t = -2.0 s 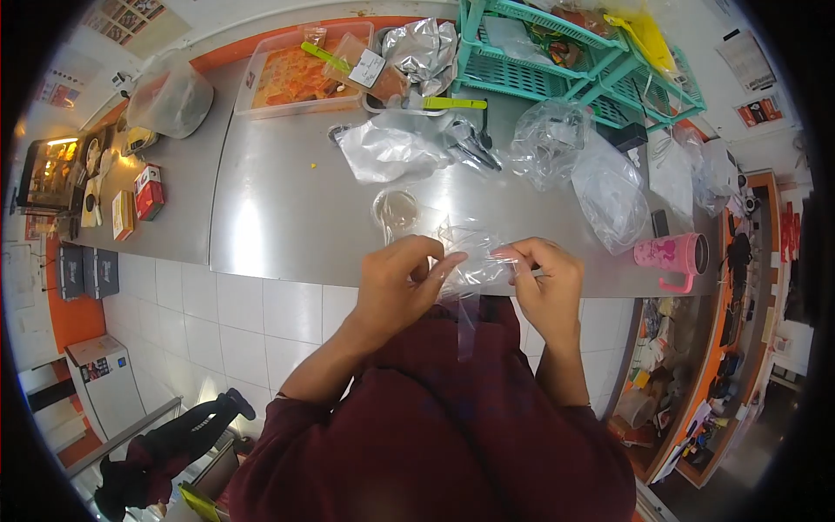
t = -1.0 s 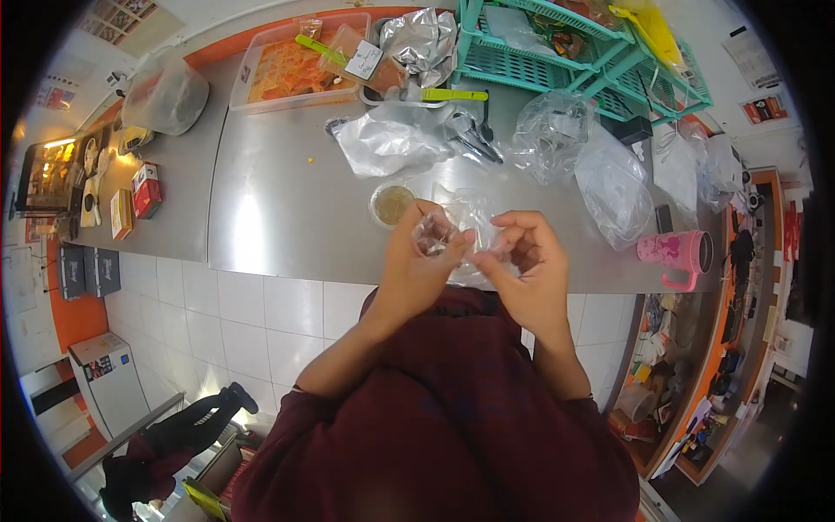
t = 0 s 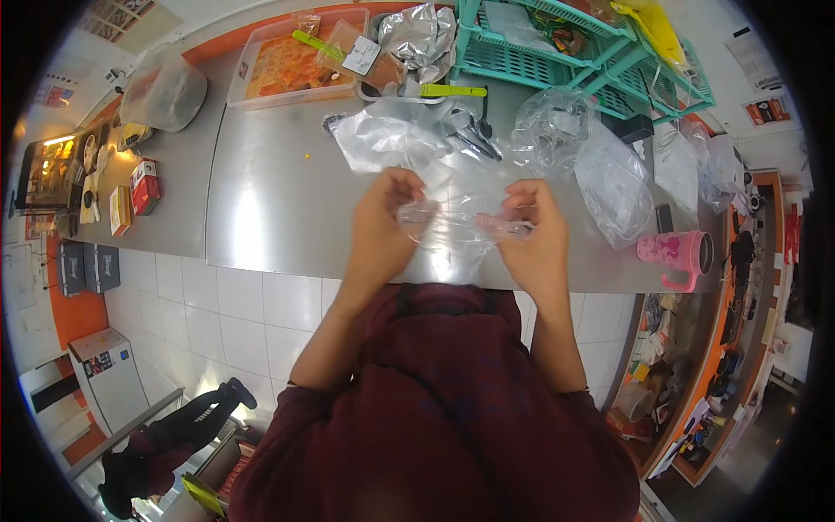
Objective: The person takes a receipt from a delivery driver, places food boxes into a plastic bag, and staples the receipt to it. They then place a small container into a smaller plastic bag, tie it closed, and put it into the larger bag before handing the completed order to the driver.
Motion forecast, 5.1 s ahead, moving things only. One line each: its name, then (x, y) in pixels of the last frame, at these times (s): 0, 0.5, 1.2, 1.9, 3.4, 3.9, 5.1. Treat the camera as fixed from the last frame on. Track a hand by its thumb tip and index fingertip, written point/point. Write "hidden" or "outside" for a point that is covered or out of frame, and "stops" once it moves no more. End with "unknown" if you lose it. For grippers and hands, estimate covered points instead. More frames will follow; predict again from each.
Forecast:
small clear plastic bag: (461, 228) (474, 213) (433, 238) (405, 262) (473, 260) (472, 265) (482, 260)
small round sauce container: (387, 202) (387, 202) (387, 202) (405, 187) (456, 254) (459, 265) hidden
left hand: (431, 207)/(410, 203) (437, 213)/(444, 203) (412, 236)/(403, 226) (373, 254)/(369, 251) (433, 252)/(436, 238) (451, 277)/(450, 261) (483, 264)/(483, 266)
right hand: (491, 204)/(512, 209) (493, 201)/(508, 192) (453, 219)/(464, 207) (404, 200)/(419, 155) (513, 242)/(517, 228) (504, 266)/(516, 246) (490, 273)/(496, 262)

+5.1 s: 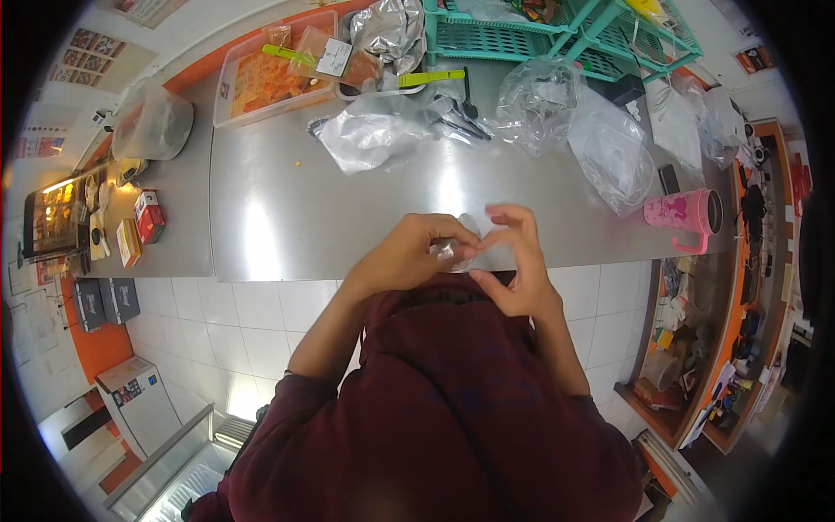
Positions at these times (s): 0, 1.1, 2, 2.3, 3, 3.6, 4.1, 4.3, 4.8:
small clear plastic bag: (470, 245) (452, 238) (452, 233) (449, 237) (448, 237) (447, 233) (447, 230) (446, 230) (447, 239)
left hand: (472, 249)/(473, 251) (399, 275)/(394, 277) (464, 268)/(460, 213) (461, 258)/(457, 223) (468, 260)/(456, 221) (460, 253)/(450, 218) (416, 232)/(439, 245) (418, 241)/(435, 247) (442, 243)/(450, 213)
right hand: (479, 257)/(482, 245) (503, 205)/(497, 211) (450, 256)/(452, 198) (450, 250)/(448, 202) (443, 249)/(441, 207) (454, 241)/(444, 207) (492, 181)/(478, 198) (502, 176)/(488, 193) (479, 217)/(480, 206)

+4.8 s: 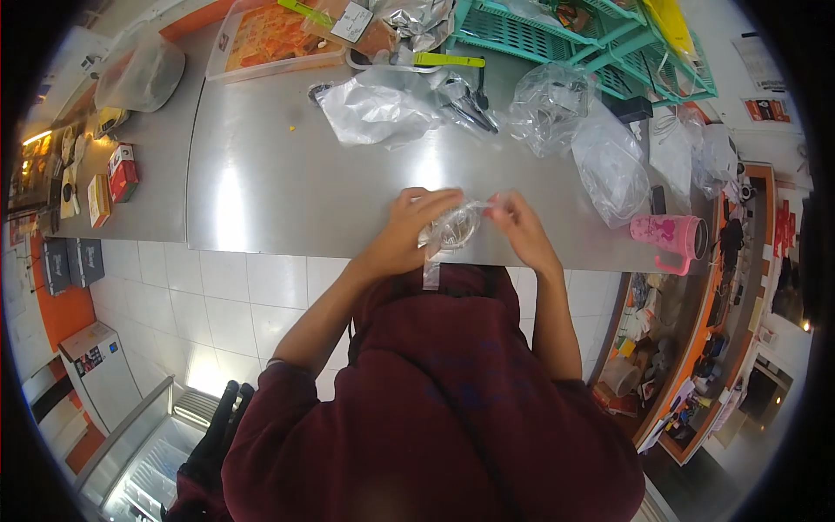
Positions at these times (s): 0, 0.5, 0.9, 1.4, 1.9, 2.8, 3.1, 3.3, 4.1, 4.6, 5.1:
small clear plastic bag: (453, 228) (456, 230) (455, 228) (457, 229) (452, 238) (455, 223) (465, 216) (464, 216) (464, 191) (446, 166) (452, 218)
small round sauce container: (453, 228) (454, 233) (454, 231) (456, 225) (453, 235) (453, 224) (464, 232) (461, 232) (464, 201) (465, 173) (476, 222)
left hand: (449, 233)/(462, 203) (462, 235)/(471, 209) (438, 223)/(440, 216) (450, 243)/(451, 236) (450, 232)/(460, 223) (448, 240)/(417, 171) (475, 239)/(476, 212) (478, 225)/(481, 217) (483, 232)/(478, 189) (424, 107)/(466, 138) (499, 205)/(525, 174)
right hand: (488, 211)/(488, 199) (477, 222)/(478, 219) (488, 225)/(489, 221) (481, 230)/(481, 227) (479, 230)/(482, 224) (488, 230)/(489, 227) (494, 211)/(506, 192) (471, 230)/(480, 213) (443, 196)/(443, 209) (474, 241)/(526, 158) (499, 182)/(466, 200)

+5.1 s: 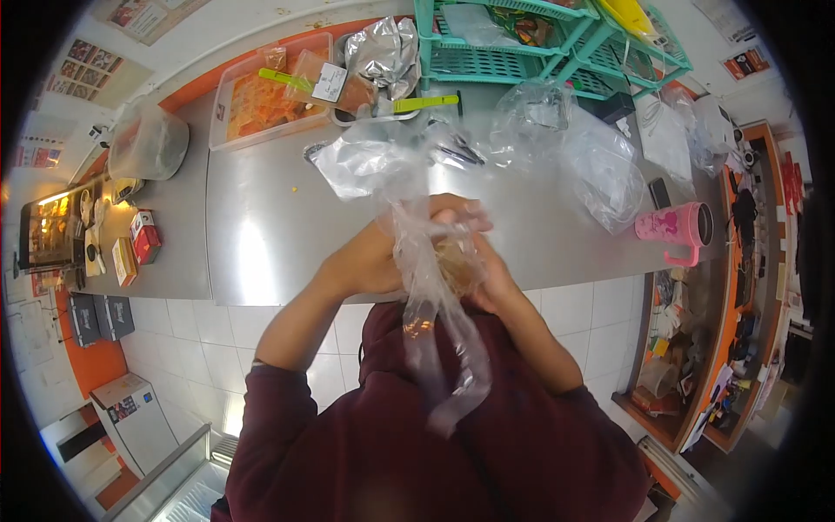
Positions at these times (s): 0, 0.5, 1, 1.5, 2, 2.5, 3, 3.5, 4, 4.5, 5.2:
small clear plastic bag: (431, 261) (475, 268) (523, 206) (449, 211) (458, 238) (461, 231) (467, 221) (476, 217) (481, 217) (479, 229) (489, 222)
small round sauce container: (453, 261) (484, 230) (531, 182) (447, 203) (455, 241) (455, 233) hidden hidden hidden (472, 233) (452, 223)
left hand: (457, 246)/(484, 211) (464, 285)/(471, 259) (500, 236)/(529, 223) (440, 233)/(451, 221) (440, 243)/(444, 232) (471, 242)/(467, 237) (474, 237)/(470, 231) (483, 223)/(464, 200) (488, 218)/(477, 200) (490, 214)/(482, 202) (489, 239)/(487, 233)
right hand: (477, 218)/(448, 240) (507, 261)/(501, 246) (475, 317)/(456, 336) (470, 215)/(465, 206) (463, 262)/(471, 245) (479, 244)/(479, 240) (481, 233)/(482, 228) (490, 222)/(491, 219) (490, 223)/(486, 220) (498, 229)/(499, 225) (504, 222)/(503, 214)

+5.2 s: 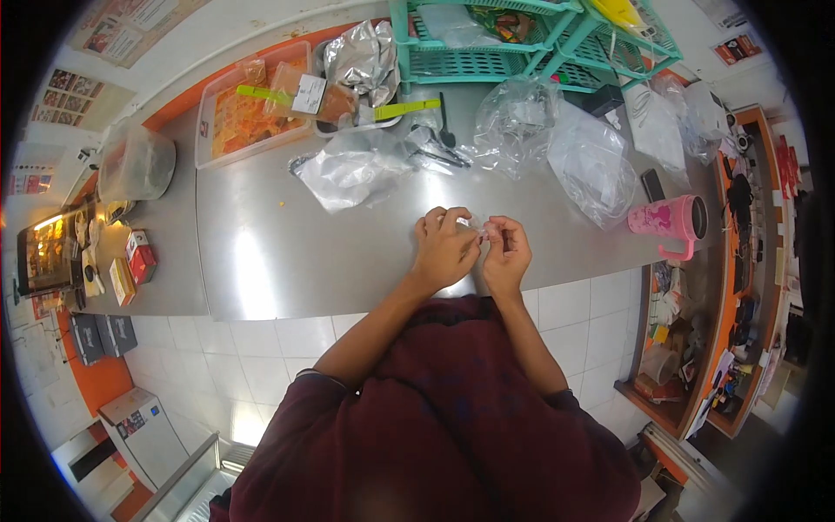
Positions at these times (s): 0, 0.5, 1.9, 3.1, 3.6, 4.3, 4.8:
small clear plastic bag: (475, 230) (424, 222) (306, 212) stops
small round sauce container: (438, 232) (422, 226) (307, 216) stops
large clear plastic bag: hidden hidden (696, 200) (552, 228) (568, 225) (527, 251) (511, 235)
left hand: (475, 247)/(474, 240) (434, 233)/(431, 222) (629, 172)/(618, 149) (561, 243)/(545, 235) (537, 266)/(539, 256) (494, 242)/(486, 203) (488, 230)/(465, 199)
right hand: (490, 230)/(489, 221) (537, 193)/(529, 184) (741, 202)/(728, 192) (590, 221)/(585, 222) (590, 156)/(599, 178) (531, 176)/(547, 172) (528, 185)/(528, 169)

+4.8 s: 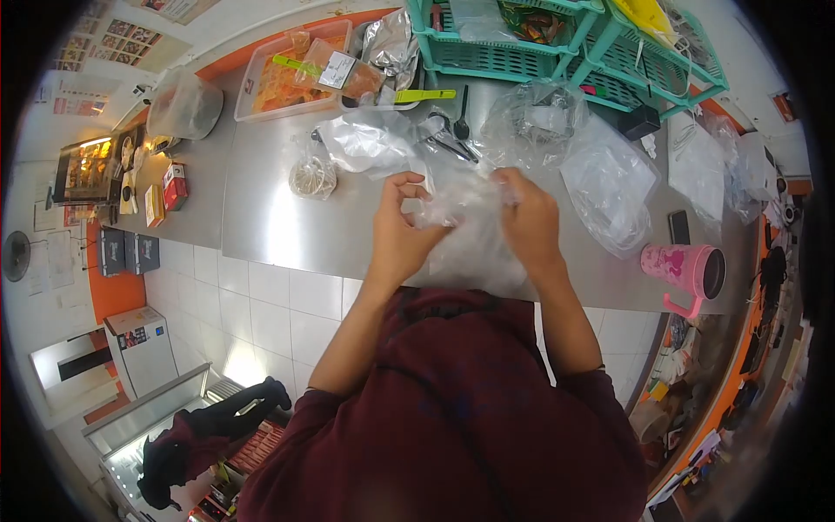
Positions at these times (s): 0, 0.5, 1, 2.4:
left hand: (445, 221)/(424, 185) (392, 222)/(393, 204) (403, 233)/(388, 245) (394, 234)/(390, 216)
right hand: (498, 184)/(501, 167) (500, 211)/(511, 195) (545, 185)/(537, 218) (553, 190)/(568, 190)

